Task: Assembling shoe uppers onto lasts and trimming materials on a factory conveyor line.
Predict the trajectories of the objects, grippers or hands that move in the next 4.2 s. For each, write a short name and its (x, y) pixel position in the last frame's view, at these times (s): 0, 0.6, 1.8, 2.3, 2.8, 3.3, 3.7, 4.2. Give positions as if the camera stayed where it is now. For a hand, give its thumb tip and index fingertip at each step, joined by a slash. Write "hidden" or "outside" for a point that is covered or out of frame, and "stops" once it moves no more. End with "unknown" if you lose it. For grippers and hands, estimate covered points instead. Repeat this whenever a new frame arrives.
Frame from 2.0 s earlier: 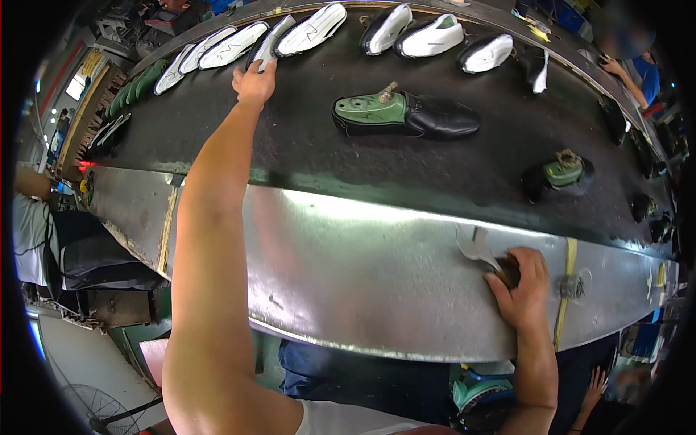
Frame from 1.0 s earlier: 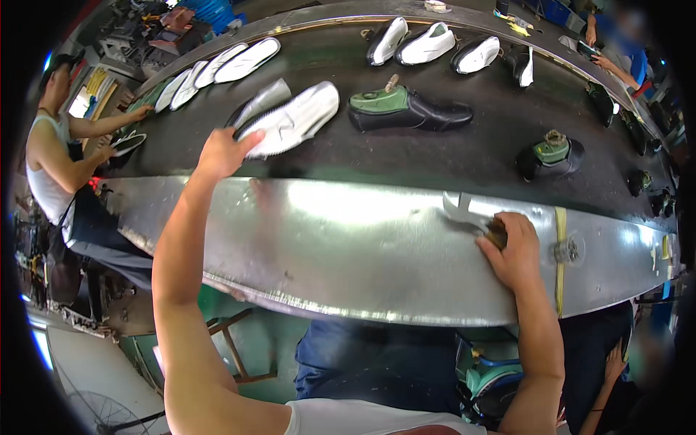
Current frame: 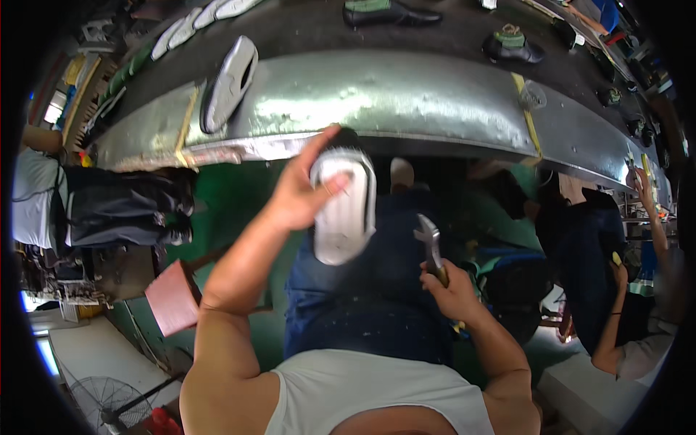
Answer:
metal lasting pliers: (433, 248) (408, 264) (430, 229) (440, 239) (410, 274) (417, 249) (437, 233) (420, 246)
black shoe on green last, white insole: (343, 201) (375, 263) (392, 251) (400, 250) stops
left hand: (346, 175)/(334, 126) (373, 235)/(375, 204) (383, 222)/(389, 202) (380, 277)/(392, 234) (380, 256)/(381, 240) (388, 250)/(388, 227) (397, 258)/(407, 230) (385, 274)/(373, 243)
right hand: (425, 275)/(424, 268) (406, 282)/(399, 277) (408, 257)/(425, 244) (430, 265)/(442, 248) (426, 288)/(428, 272) (429, 268)/(432, 252) (438, 263)/(444, 261) (422, 263)/(430, 259)

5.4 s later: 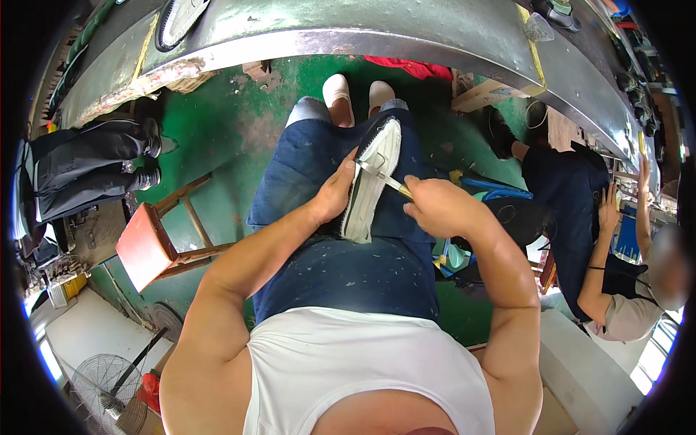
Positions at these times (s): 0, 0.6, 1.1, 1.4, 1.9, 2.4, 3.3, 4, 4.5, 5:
metal lasting pliers: (389, 182) (393, 166) (400, 179) (398, 147) (399, 143) (384, 211) (400, 190) (409, 199) (395, 222) (395, 222)
black shoe on green last, white insole: (370, 177) (370, 173) (367, 175) (369, 174) (368, 177) (370, 176) (377, 174) (362, 101) (362, 57) (362, 55)
left hand: (350, 159)/(361, 150) (367, 158)/(359, 137) (366, 165)/(376, 140) (371, 167)/(379, 139) (371, 168)/(355, 135) (374, 171)/(369, 145) (367, 204)/(349, 160) (316, 71)/(365, 75) (318, 40)/(383, 44) (317, 39)/(384, 49)
right hand: (410, 206)/(417, 190) (405, 188)/(408, 178) (401, 193)/(392, 200) (398, 155)/(404, 173) (401, 159)/(405, 177) (399, 231)/(410, 223) (408, 221)/(411, 223) (410, 219)/(411, 225) (401, 161)/(418, 116) (379, 139)/(386, 116)

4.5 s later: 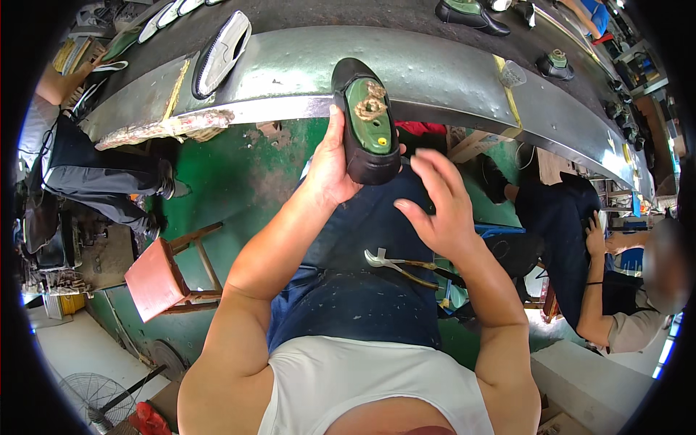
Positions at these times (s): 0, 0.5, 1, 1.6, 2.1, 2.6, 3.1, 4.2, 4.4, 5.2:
metal lasting pliers: (398, 265) (398, 265) (398, 265) (398, 265) (398, 265) (398, 265) (398, 265) (379, 229) (372, 222) (376, 206)
black shoe on green last, white insole: (365, 120) (364, 112) (377, 94) (388, 55) (418, 23) stops
black shoe on green last, white insole: (221, 54) (221, 54) (221, 54) (221, 54) (221, 54) (225, 43) (296, 182) (340, 228) (335, 228) (347, 222)
left hand: (331, 106)/(381, 109) (331, 105)/(382, 113) (339, 101)/(381, 102) (341, 62)/(383, 72) outside/(381, 3) (224, 47)/(197, 38) (277, 202)/(270, 172) (346, 191)/(344, 161) (338, 190)/(336, 161) (351, 208)/(349, 159)
right hand: (399, 203)/(409, 165) (380, 186)/(385, 166) (372, 150)/(383, 115) (434, 93)/(441, 78) (439, 97)/(454, 84) (436, 96)/(451, 83) (420, 143)/(436, 124) (379, 257)/(372, 250) (371, 246)/(361, 245) (379, 226)/(371, 226)

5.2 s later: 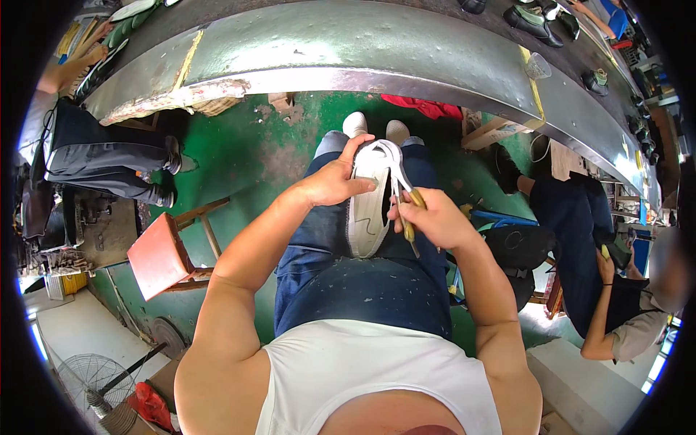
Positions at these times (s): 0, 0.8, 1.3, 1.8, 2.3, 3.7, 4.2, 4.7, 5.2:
metal lasting pliers: (400, 187) (410, 200) (418, 149) (410, 181) (377, 198) (435, 208) (417, 166) (417, 176) (443, 211)
black shoe on green last, white insole: (370, 201) (364, 202) (379, 211) (364, 199) (362, 201) (367, 206) (377, 223) (385, 203) (397, 203)
left hand: (373, 187)/(374, 137) (362, 169)/(365, 144) (376, 214)/(375, 168) (363, 165)/(363, 138) (357, 163)/(362, 141) (365, 190)/(368, 158) (380, 233)/(371, 187) (363, 192)/(373, 177) (371, 226)/(387, 183)
right hand: (402, 208)/(393, 207) (412, 217)/(410, 208) (404, 173)/(401, 162) (405, 202)/(402, 197) (372, 216)/(362, 209) (420, 232)/(415, 222) (395, 189)/(399, 178) (398, 194)/(411, 192) (432, 233)/(437, 229)

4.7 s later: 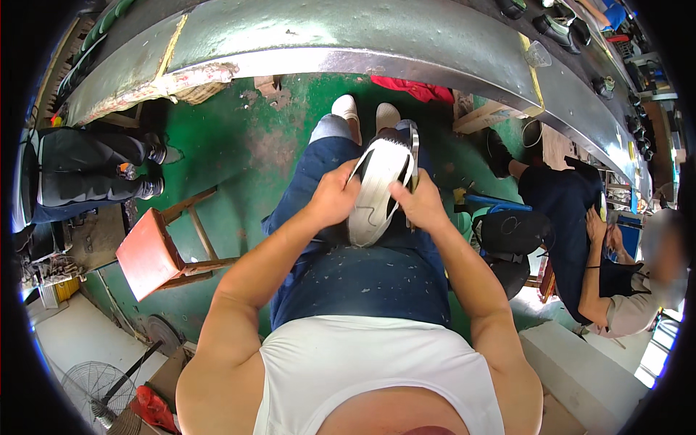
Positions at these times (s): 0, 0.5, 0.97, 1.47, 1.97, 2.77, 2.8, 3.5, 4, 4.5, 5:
metal lasting pliers: (413, 158) (440, 194) (400, 210) (413, 180) (421, 169) (444, 206) (445, 205) (414, 193) (400, 183) (403, 192) (413, 183)
black shoe on green last, white insole: (381, 187) (393, 186) (396, 190) (395, 185) (397, 187) (399, 164) (398, 163) (388, 190) (380, 190) (383, 185) (386, 186)
left hand: (358, 176)/(367, 160) (367, 211)/(381, 166) (375, 188)/(381, 173) (374, 174)/(378, 160) (395, 193)/(408, 167) (363, 188)/(366, 140) (371, 181)/(371, 134) (375, 159)/(388, 169) (365, 163)/(381, 168) (386, 161)/(379, 156) (391, 162)/(385, 158)
right hand: (395, 178)/(406, 175) (429, 216)/(434, 212) (420, 223)/(427, 213) (423, 201)/(430, 188) (424, 179)/(430, 182) (431, 230)/(433, 215) (432, 229)/(434, 214) (428, 219)/(430, 190) (410, 202)/(418, 199) (396, 209)/(397, 220) (415, 202)/(414, 210)

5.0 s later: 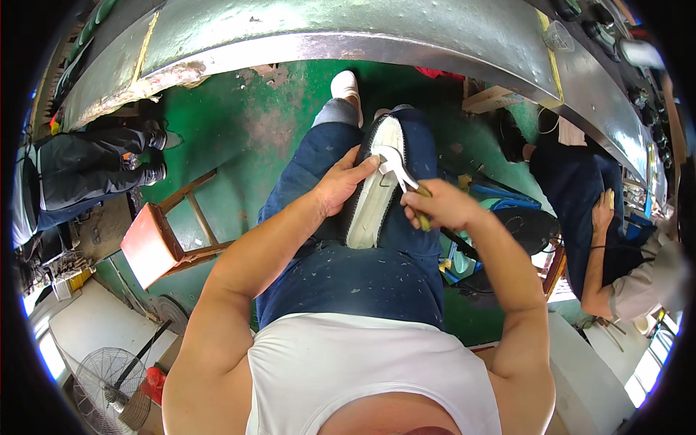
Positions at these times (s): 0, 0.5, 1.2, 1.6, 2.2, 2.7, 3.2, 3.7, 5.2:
metal lasting pliers: (405, 179) (425, 192) (418, 196) (390, 213) (394, 246) (407, 168) (462, 84) outside outside
black shoe on green last, white insole: (375, 182) (374, 180) (376, 181) (373, 183) (383, 183) (382, 184) (364, 168) outside outside
left hand: (379, 157)/(376, 148) (390, 156)/(380, 151) (394, 163)/(385, 154) (391, 164)/(380, 156) (380, 197)/(358, 150) (371, 222)/(350, 162) (369, 132)/(364, 125) outside outside
right hand: (405, 202)/(404, 209) (425, 211)/(414, 215) (425, 215)/(434, 224) (403, 233)/(411, 217) (406, 256)/(418, 248) (414, 187)/(418, 199) (464, 110)/(470, 101) outside outside

